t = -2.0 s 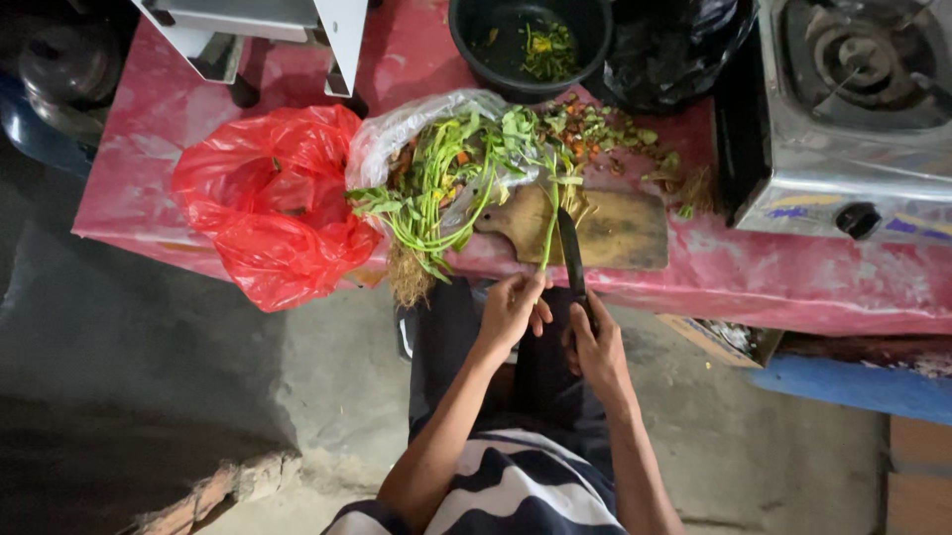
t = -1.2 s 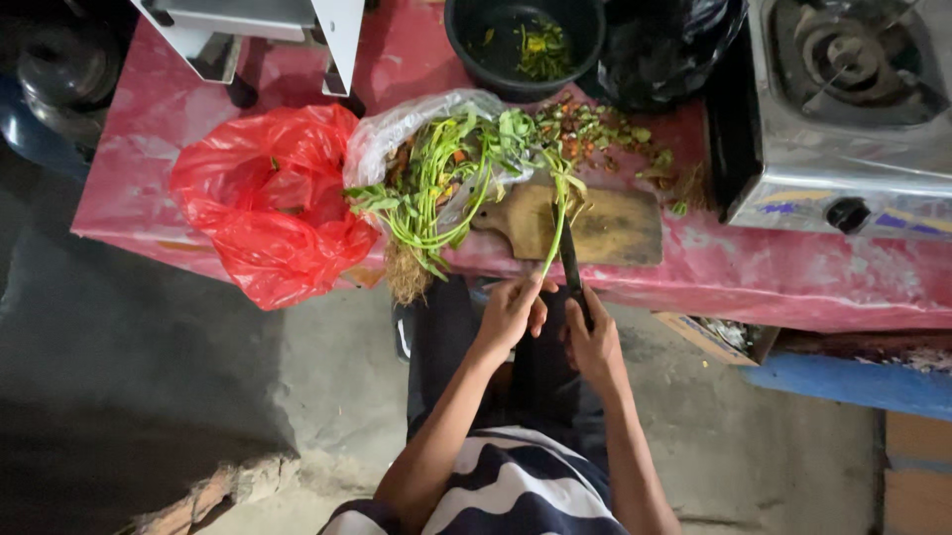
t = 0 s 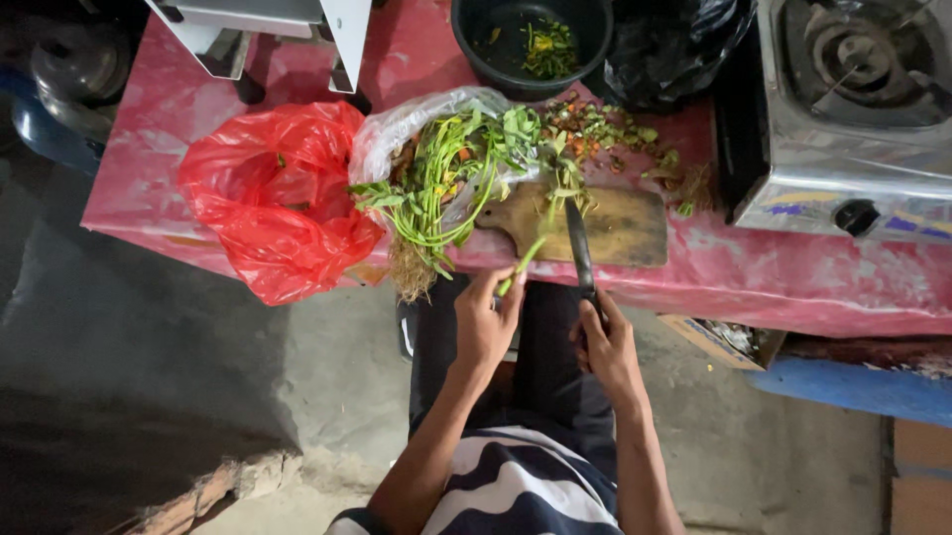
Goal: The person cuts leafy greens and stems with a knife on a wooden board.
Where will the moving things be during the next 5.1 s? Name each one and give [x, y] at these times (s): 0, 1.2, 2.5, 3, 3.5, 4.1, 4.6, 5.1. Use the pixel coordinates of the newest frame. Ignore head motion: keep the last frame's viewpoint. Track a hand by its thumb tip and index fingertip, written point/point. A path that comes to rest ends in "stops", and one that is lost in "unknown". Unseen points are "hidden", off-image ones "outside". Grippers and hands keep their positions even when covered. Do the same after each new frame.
black-handled kitchen knife: [582, 259] [574, 266] [578, 250] [575, 256] [567, 251] [603, 255] [592, 264] [574, 268]
long green vegetable stem: [534, 248] [545, 255] [534, 254] [525, 253] [526, 278] [512, 247] [508, 242] [501, 237]
left hand: [519, 276]/[513, 268] [544, 307]/[546, 297] [523, 295]/[520, 287] [507, 289]/[509, 283] [504, 291]/[509, 287] [533, 307]/[528, 270] [512, 291]/[516, 266] [497, 282]/[494, 256]
right hand: [585, 304]/[581, 289] [575, 306]/[589, 281] [582, 291]/[593, 260] [588, 295]/[599, 269] [577, 289]/[585, 255] [605, 297]/[609, 273] [598, 311]/[595, 294] [582, 316]/[574, 303]

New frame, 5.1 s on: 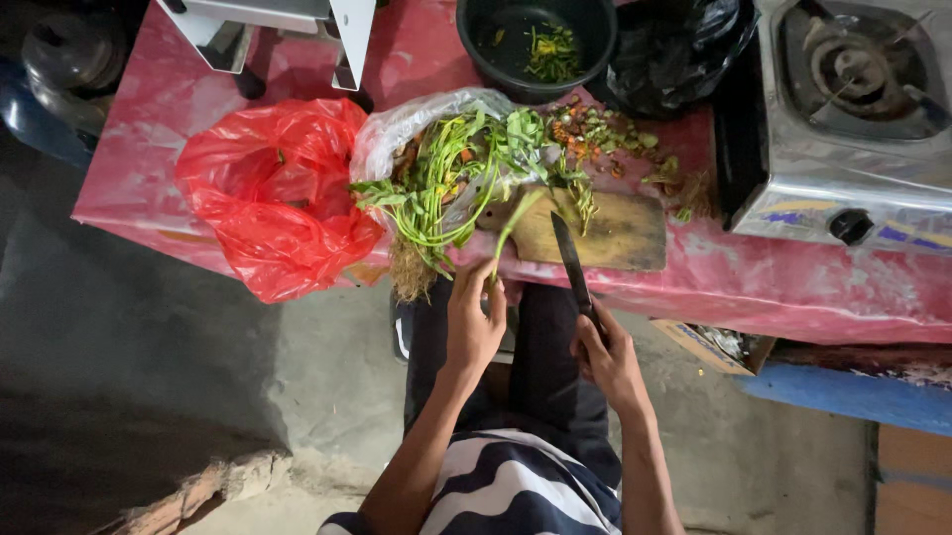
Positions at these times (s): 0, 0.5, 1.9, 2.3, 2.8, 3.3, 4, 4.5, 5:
long green vegetable stem: [503, 238] [508, 242] [521, 259] [525, 254] [538, 262] [554, 255] stops
left hand: [498, 283]/[495, 257] [499, 282]/[497, 265] [505, 293]/[499, 275] [515, 292]/[509, 282] [546, 259]/[530, 245] [558, 249]/[541, 234] [557, 248]/[541, 234] [554, 252]/[541, 243] [554, 259]/[550, 246]
right hand: [582, 318]/[573, 306] [575, 320]/[570, 297] [574, 323]/[567, 301] [574, 314]/[570, 313] [579, 300]/[574, 295] [585, 295]/[590, 261] [584, 305]/[578, 283] stops

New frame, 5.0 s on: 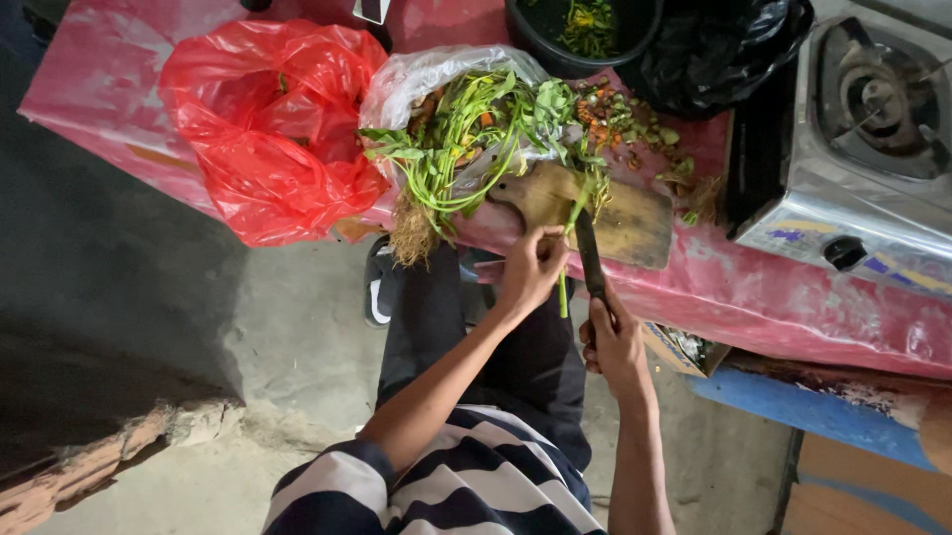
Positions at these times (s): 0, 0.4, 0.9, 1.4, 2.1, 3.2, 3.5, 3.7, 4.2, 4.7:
black-handled kitchen knife: [592, 267] [593, 261] [691, 251] [745, 274] [710, 250] [681, 321] [676, 305] [671, 319] [703, 341] [684, 325]
long green vegetable stem: [567, 245] [567, 225] [598, 244] [628, 271] [612, 265] [592, 300] [600, 295] [620, 315] [660, 346] [649, 336]
left hand: [569, 245]/[566, 232] [566, 235]/[569, 215] [607, 262]/[602, 227] [635, 295]/[638, 262] [608, 269]/[613, 265] [603, 294]/[609, 286] [610, 291]/[615, 281] [627, 319]/[630, 305] [657, 341]/[667, 337] [643, 338]/[653, 326]
right hand: [596, 301]/[598, 273] [595, 297]/[598, 270] [648, 298]/[631, 292] [661, 298]/[657, 292] [664, 314]/[675, 290] [634, 401]/[682, 353] [631, 386]/[670, 340] [629, 389]/[667, 340] [663, 412]/[699, 362] [647, 398]/[685, 351]

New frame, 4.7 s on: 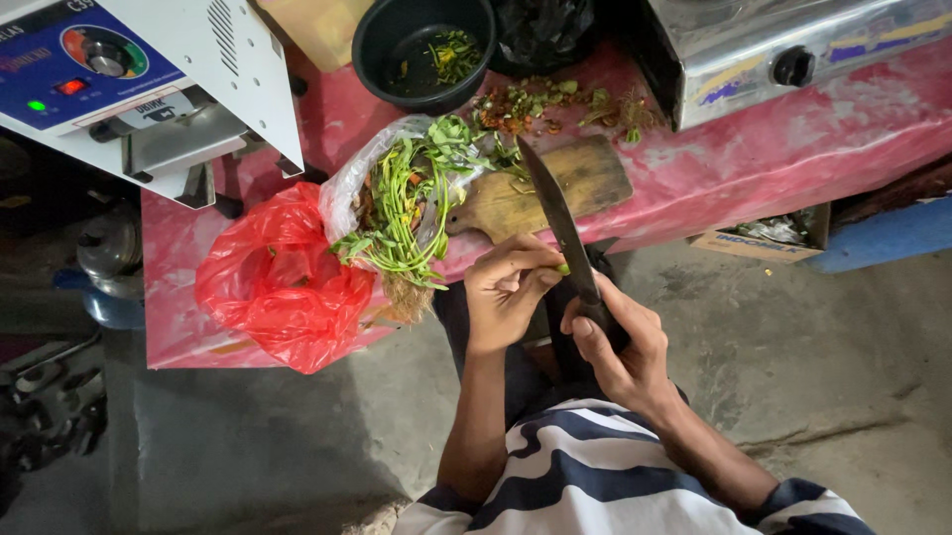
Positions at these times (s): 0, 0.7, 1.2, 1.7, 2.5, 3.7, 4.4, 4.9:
black-handled kitchen knife: [571, 245] [557, 244] [552, 238] [548, 237] [542, 238] [513, 258] [527, 248] [516, 245]
long green vegetable stem: [561, 269] [551, 265] [547, 261] [542, 260] [534, 262] [500, 279] [506, 279] [503, 269]
left hand: [559, 273]/[557, 259] [549, 268]/[546, 255] [545, 266]/[543, 253] [540, 263]/[538, 250] [531, 265]/[535, 259] [504, 260]/[510, 268] [509, 260]/[518, 262] [502, 259]/[513, 261]
right hand: [581, 320]/[582, 265] [574, 319]/[575, 265] [569, 316]/[570, 262] [567, 315]/[566, 261] [565, 315]/[560, 262] [543, 325]/[533, 276] [552, 318]/[542, 269] [553, 321]/[544, 269]

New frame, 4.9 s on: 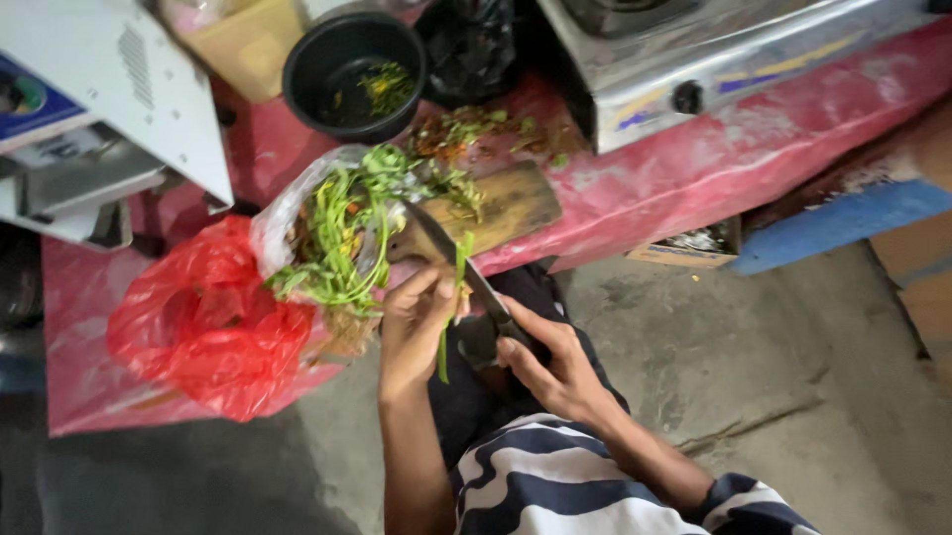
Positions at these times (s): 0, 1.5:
black-handled kitchen knife: [464, 270] [524, 301]
long green vegetable stem: [454, 294] [499, 312]
left hand: [452, 284]/[464, 286] [501, 305]/[504, 308]
right hand: [506, 342]/[494, 292] [551, 376]/[548, 322]

